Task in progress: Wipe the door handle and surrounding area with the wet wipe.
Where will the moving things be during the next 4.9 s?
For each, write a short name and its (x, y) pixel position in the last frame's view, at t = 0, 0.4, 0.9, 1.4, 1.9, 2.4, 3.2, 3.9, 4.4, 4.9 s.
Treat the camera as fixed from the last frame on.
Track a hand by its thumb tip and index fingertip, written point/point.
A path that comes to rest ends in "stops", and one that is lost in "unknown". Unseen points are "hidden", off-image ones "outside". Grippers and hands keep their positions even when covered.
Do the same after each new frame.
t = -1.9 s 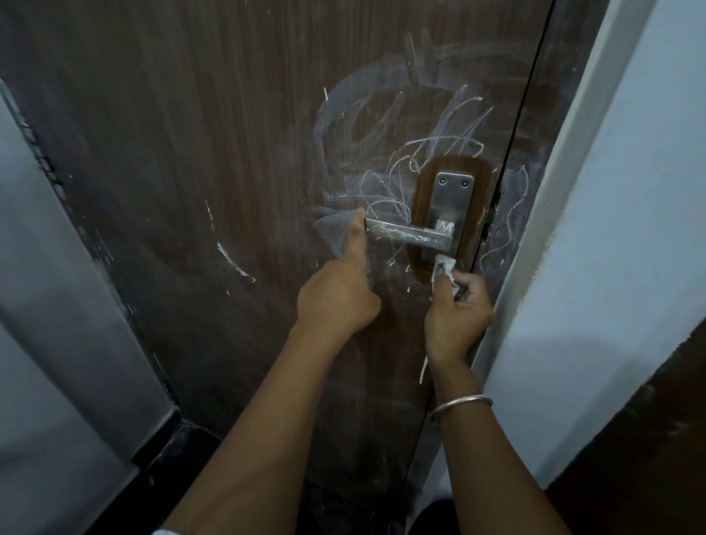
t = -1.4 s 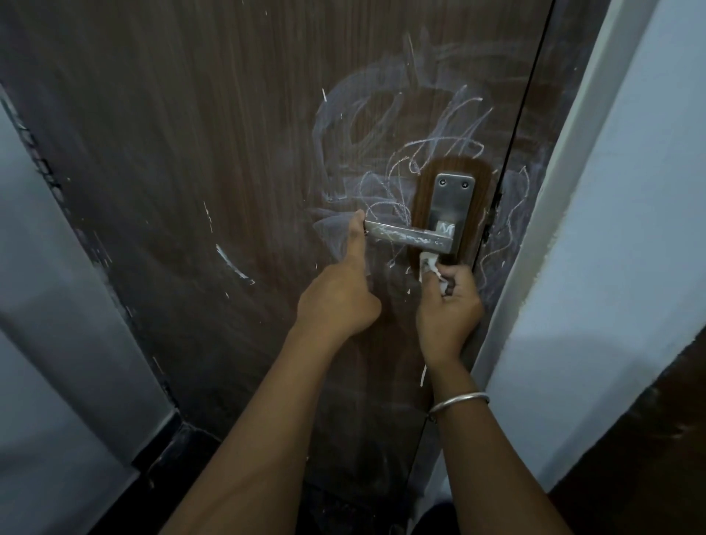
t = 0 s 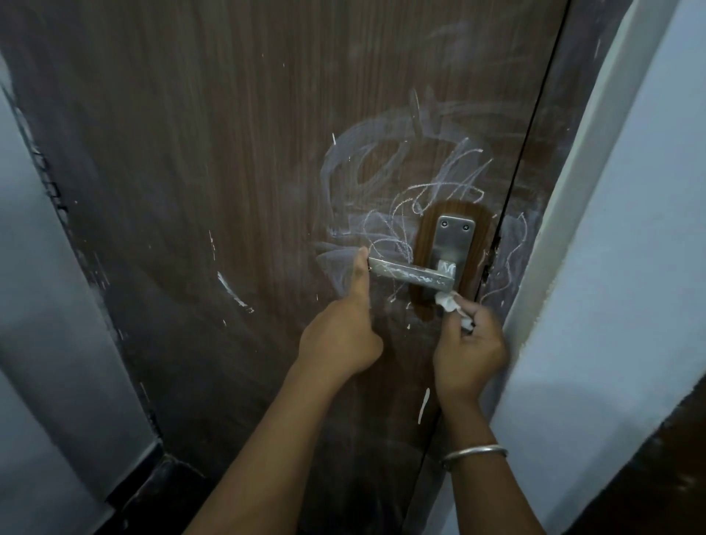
white wet wipe: (452, 307) (479, 289) (437, 254) (426, 254) (428, 253) (453, 252) (440, 250) (446, 251) (446, 259) (467, 266)
right hand: (457, 310)/(456, 295) (480, 299)/(492, 272) (457, 243)/(451, 240) (445, 241)/(436, 239) (450, 245)/(441, 241) (472, 252)/(462, 252) (459, 247)/(444, 245) (463, 250)/(450, 239) (468, 263)/(449, 256) (469, 270)/(462, 269)

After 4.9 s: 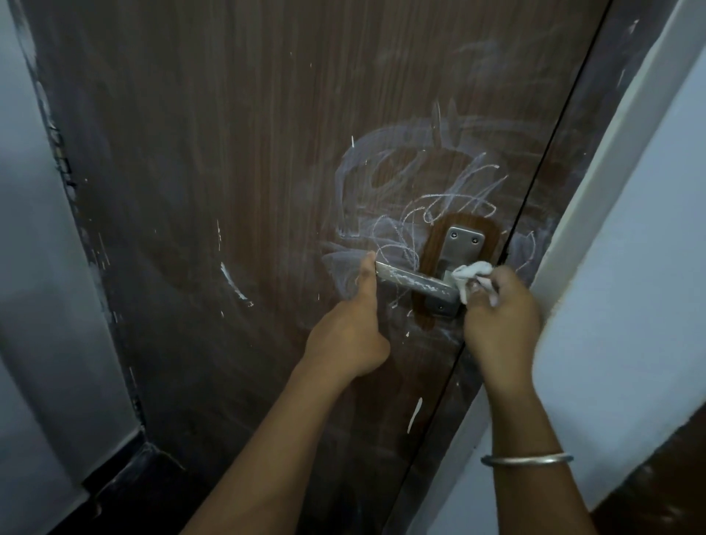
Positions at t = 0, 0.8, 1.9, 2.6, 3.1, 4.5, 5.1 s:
white wet wipe: (472, 278) (477, 286) (475, 295) (431, 311) (439, 314) (390, 295) (381, 290)
left hand: (375, 336)/(369, 243) (375, 331)/(368, 243) (376, 334)/(367, 242) (371, 330)/(369, 241) (371, 330)/(369, 241) (373, 321)/(374, 240) (369, 314)/(374, 238)
right hand: (474, 283)/(467, 281) (466, 290)/(469, 273) (466, 296)/(470, 278) (429, 303)/(435, 294) (432, 310)/(438, 298) (386, 292)/(385, 283) (373, 286)/(369, 276)

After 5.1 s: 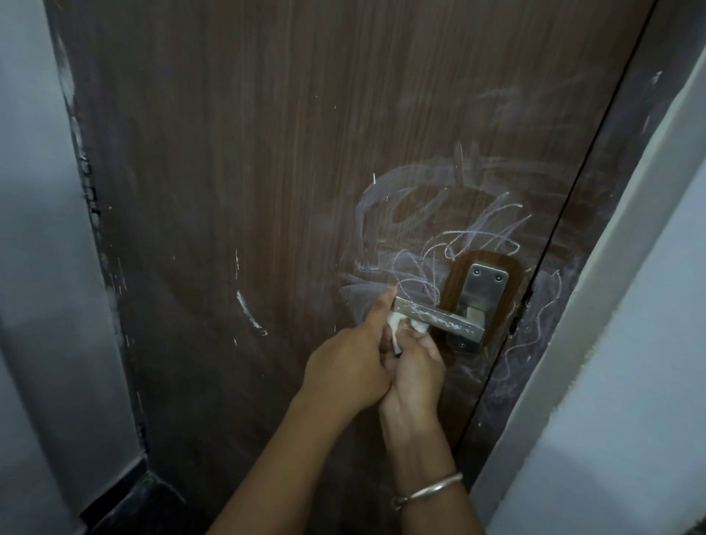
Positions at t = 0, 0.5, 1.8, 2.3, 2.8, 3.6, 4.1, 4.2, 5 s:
white wet wipe: (402, 325) (391, 325) (452, 314) (362, 292) (389, 317) (375, 304) (404, 269) (394, 277) (398, 290)
left hand: (390, 351)/(397, 275) (390, 349)/(393, 273) (414, 317)/(412, 278) (361, 286)/(358, 270) (381, 303)/(392, 286) (392, 303)/(388, 287) (388, 324)/(405, 289) (391, 326)/(412, 294) (382, 345)/(401, 297)
right hand: (394, 321)/(389, 311) (385, 318)/(383, 309) (461, 323)/(450, 297) (465, 317)/(478, 289) (449, 337)/(464, 312) (387, 333)/(380, 287) (408, 280)/(401, 270) (398, 285)/(392, 278) (406, 295)/(395, 295)

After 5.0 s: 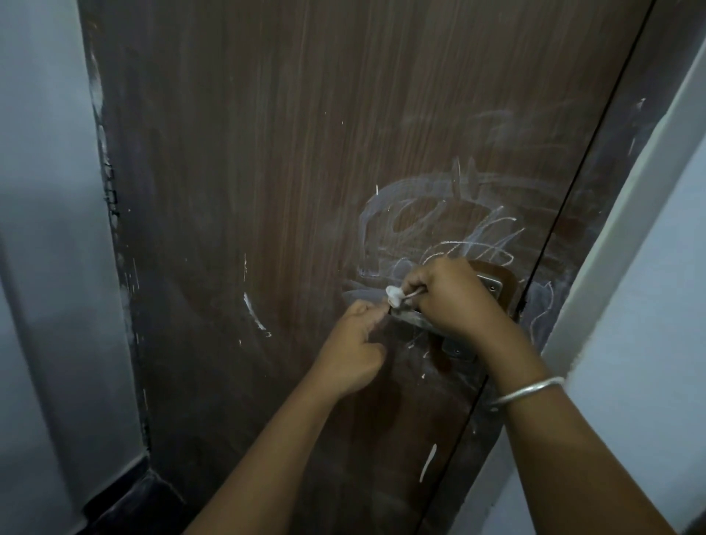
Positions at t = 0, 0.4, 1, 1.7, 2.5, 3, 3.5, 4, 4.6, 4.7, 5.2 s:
white wet wipe: (396, 296) (430, 318) (479, 324) (394, 316) (400, 301) (400, 299) (405, 313) (406, 323) (420, 309) (421, 315) (415, 319)
left hand: (380, 348)/(400, 303) (380, 337)/(399, 287) (365, 333)/(393, 291) (370, 328)/(397, 301) (368, 326)/(402, 304) (368, 327)/(406, 304) (385, 329)/(406, 305) (370, 331)/(398, 303) (388, 330)/(400, 299) (387, 331)/(399, 298) (403, 336)/(407, 282)
right hand: (404, 301)/(393, 301) (450, 319)/(432, 324) (489, 344)/(482, 332) (394, 318)/(387, 328) (400, 309)/(397, 305) (406, 306)/(398, 315) (414, 319)/(406, 328) (415, 328)/(410, 334) (426, 317)/(422, 320) (428, 322)/(424, 324) (422, 328)/(420, 330)

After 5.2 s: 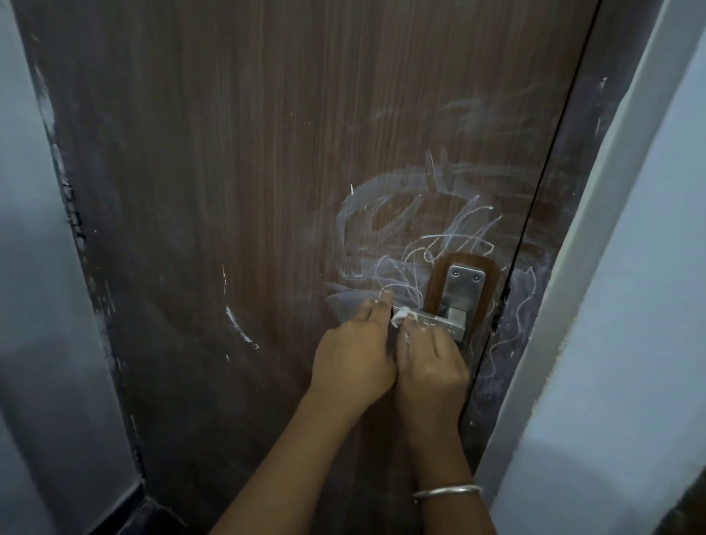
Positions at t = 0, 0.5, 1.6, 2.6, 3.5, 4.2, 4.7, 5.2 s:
white wet wipe: (402, 317) (423, 314) (458, 332) (422, 300) (378, 298) hidden hidden hidden
left hand: (391, 336)/(390, 280) (375, 348)/(390, 286) (381, 353)/(389, 286) (381, 348)/(386, 282) (373, 363)/(378, 293) (382, 365)/(376, 296) (381, 370)/(377, 295) (384, 373)/(375, 297)
right hand: (410, 326)/(407, 328) (429, 326)/(429, 323) (466, 343)/(468, 342) (434, 307)/(420, 279) (377, 294)/(381, 308) (379, 295)/(397, 309) (394, 295)/(407, 319) (397, 303)/(401, 305)

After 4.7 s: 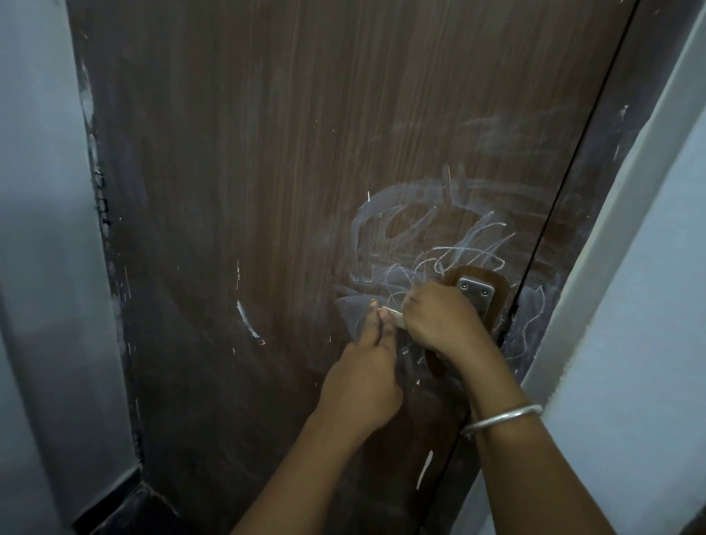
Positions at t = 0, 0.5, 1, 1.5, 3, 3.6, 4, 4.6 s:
white wet wipe: hidden hidden hidden (420, 315) (417, 181) (427, 196) (448, 182) (465, 190)
left hand: (384, 376)/(385, 302) (386, 379)/(383, 303) (383, 380)/(384, 303) (378, 378)/(385, 300) (366, 266)/(371, 184) (392, 266)/(407, 201) (407, 260)/(405, 205) (403, 263)/(405, 206)
right hand: (402, 303)/(413, 328) (404, 310)/(409, 313) (432, 322)/(418, 320) (427, 311)/(416, 304) (378, 242)/(419, 179) (389, 268)/(427, 199) (412, 236)/(450, 181) (406, 251)/(468, 190)

